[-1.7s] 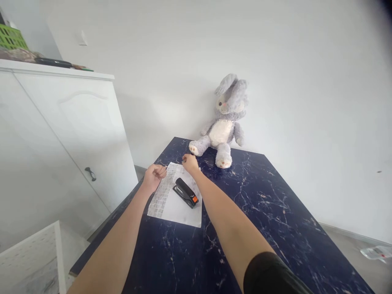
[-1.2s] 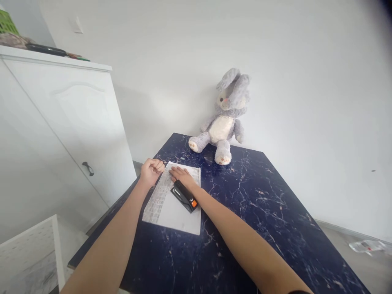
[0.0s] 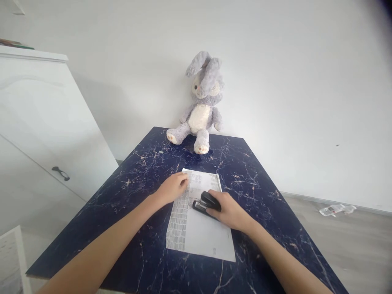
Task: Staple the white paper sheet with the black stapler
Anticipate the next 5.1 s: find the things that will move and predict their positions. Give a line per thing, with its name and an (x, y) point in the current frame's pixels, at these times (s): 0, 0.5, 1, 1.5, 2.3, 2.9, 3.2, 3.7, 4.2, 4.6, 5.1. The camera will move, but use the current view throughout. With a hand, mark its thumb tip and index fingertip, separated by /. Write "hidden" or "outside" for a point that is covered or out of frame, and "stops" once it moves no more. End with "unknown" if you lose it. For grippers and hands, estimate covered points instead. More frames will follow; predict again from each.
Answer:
black stapler with orange button: (208, 204) (235, 191) (235, 198) (226, 197) (220, 202) (217, 204) (217, 204) (234, 193) (234, 181) (207, 201) (208, 202)
left hand: (187, 182)/(185, 187) (216, 211)/(216, 203) (222, 222)/(228, 206) (224, 224)/(230, 208) (223, 223)/(229, 213) (222, 223)/(223, 218) (223, 223)/(226, 216) (219, 216)/(222, 207) (206, 188)/(210, 190) (194, 176)/(199, 182) (196, 178)/(202, 185)
right hand: (208, 208)/(212, 207) (237, 196)/(236, 194) (235, 203)/(232, 200) (221, 193)/(225, 199) (223, 191)/(225, 199) (219, 193)/(223, 199) (221, 192)/(223, 201) (236, 178)/(239, 189) (231, 186)/(239, 187) (207, 211)/(206, 199) (223, 206)/(216, 201)

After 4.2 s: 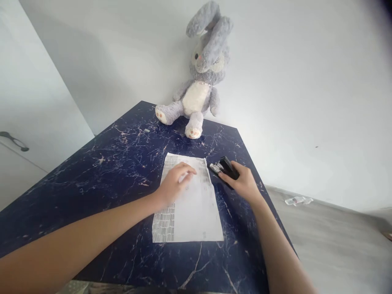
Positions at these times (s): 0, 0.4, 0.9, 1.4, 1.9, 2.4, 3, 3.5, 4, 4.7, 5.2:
black stapler with orange button: (224, 170) (192, 189) (193, 190) (191, 188) (198, 174) (196, 183) stops
small strip of staples: hidden hidden hidden hidden hidden (178, 164) (192, 185) hidden hidden hidden hidden
left hand: (193, 175)/(197, 176) (181, 160)/(186, 167) (183, 162)/(189, 171) (180, 159)/(186, 169) (192, 167)/(192, 167) (178, 165)/(183, 163) (199, 197)/(199, 183) (176, 158)/(179, 162) (150, 143)/(153, 137) (148, 135)/(147, 127) (149, 140)/(155, 141)
right hand: (220, 174)/(228, 176) (191, 198)/(192, 186) (209, 195)/(202, 189) (194, 198)/(190, 187) (205, 181)/(192, 176) (195, 189)/(197, 181) (199, 196)/(192, 190) (229, 165)/(232, 165) (226, 163)/(225, 159) (211, 173)/(207, 171) (210, 173)/(207, 170)

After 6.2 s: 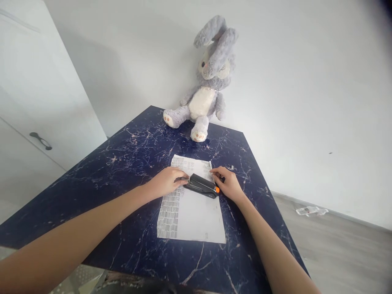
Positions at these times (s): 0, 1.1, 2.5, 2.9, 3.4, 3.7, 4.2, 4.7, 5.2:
black stapler with orange button: (202, 186) (199, 191) (150, 186) (150, 186) (150, 186) (150, 186) (198, 196) (229, 180) (216, 184)
white printed paper sheet: (191, 199) (191, 199) (222, 226) (146, 199) (153, 196) (201, 211) (201, 211) (187, 199) (182, 201)
left hand: (188, 182)/(190, 181) (191, 188)/(195, 180) (171, 155)/(156, 164) (91, 128)/(97, 141) (105, 132)/(107, 145) (141, 140)/(132, 150) (185, 181)/(192, 170) (188, 191)/(198, 177) (192, 205)/(206, 191)
right hand: (215, 175)/(211, 174) (197, 196)/(196, 187) (213, 172)/(219, 163) (151, 152)/(162, 144) (158, 170)/(151, 161) (195, 181)/(185, 172) (199, 209)/(196, 192) (231, 183)/(229, 181) (213, 188)/(211, 185)

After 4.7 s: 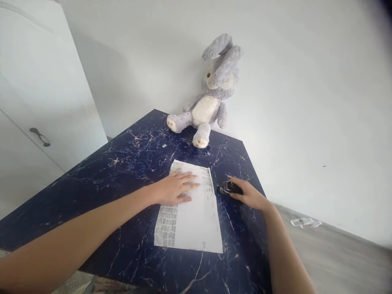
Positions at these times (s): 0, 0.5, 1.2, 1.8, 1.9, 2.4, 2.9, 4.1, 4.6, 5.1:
black stapler with orange button: (230, 189) (218, 192) (218, 195) (215, 194) (215, 195) (216, 195) (220, 197) (218, 193) (183, 197) (225, 224)
white printed paper sheet: (189, 206) (183, 207) (179, 207) (179, 207) (179, 207) (179, 207) (179, 207) (179, 207) (179, 207) (220, 236)
left hand: (189, 197)/(200, 184) (192, 212)/(207, 198) (190, 211)/(208, 206) (191, 213)/(208, 203) (190, 212)/(207, 203) (193, 214)/(209, 207) (194, 216)/(210, 207) (194, 215)/(210, 207) (175, 158)/(172, 170) (172, 156)/(170, 168)
right hand: (231, 192)/(229, 190) (214, 196)/(212, 193) (213, 198)/(213, 196) (213, 180)/(215, 189) (212, 181)/(216, 191) (222, 173)/(220, 185) (236, 175)/(226, 169) (215, 199)/(212, 191) (186, 201)/(184, 194) (223, 228)/(219, 207)

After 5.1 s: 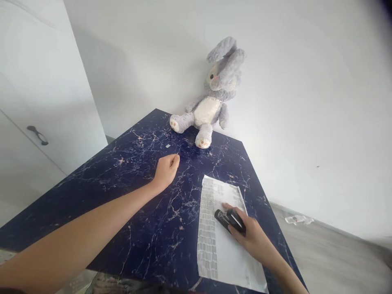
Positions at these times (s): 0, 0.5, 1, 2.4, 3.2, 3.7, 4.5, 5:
black stapler with orange button: (231, 221) (236, 226) (236, 226) (236, 226) (236, 226) (189, 217) (197, 199) (199, 199)
white printed paper sheet: (227, 233) (230, 232) (230, 232) (230, 232) (186, 216) (195, 218) stops
left hand: (178, 156)/(176, 169) (167, 153)/(167, 164) (171, 154)/(171, 166) (186, 165)/(175, 174) (178, 157)/(173, 169) (184, 172)/(180, 177) (193, 173)/(188, 180) (191, 166)/(191, 175)
right hand: (229, 225)/(224, 205) (177, 157)/(169, 149) (205, 169)/(199, 158) (175, 156)/(169, 146) (175, 184)/(169, 175) (183, 207)/(188, 200) (203, 205)/(199, 193) (204, 211)/(198, 190)

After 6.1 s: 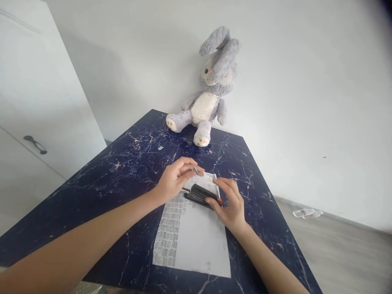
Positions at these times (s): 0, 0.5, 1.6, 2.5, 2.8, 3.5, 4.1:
small strip of staples: (160, 148) (160, 148) hidden (185, 171) (187, 173) (207, 200) hidden
left hand: (195, 173)/(198, 168) (185, 167)/(183, 168) (168, 158)/(173, 158) (188, 175)/(188, 173) (190, 177)/(190, 174) (208, 199)/(208, 198) (209, 203)/(212, 203)
right hand: (208, 199)/(213, 180) (230, 186)/(228, 178) (237, 179)/(235, 171) (234, 179)/(230, 175) (234, 180)/(230, 178) (219, 189)/(214, 185) (216, 202)/(211, 197)

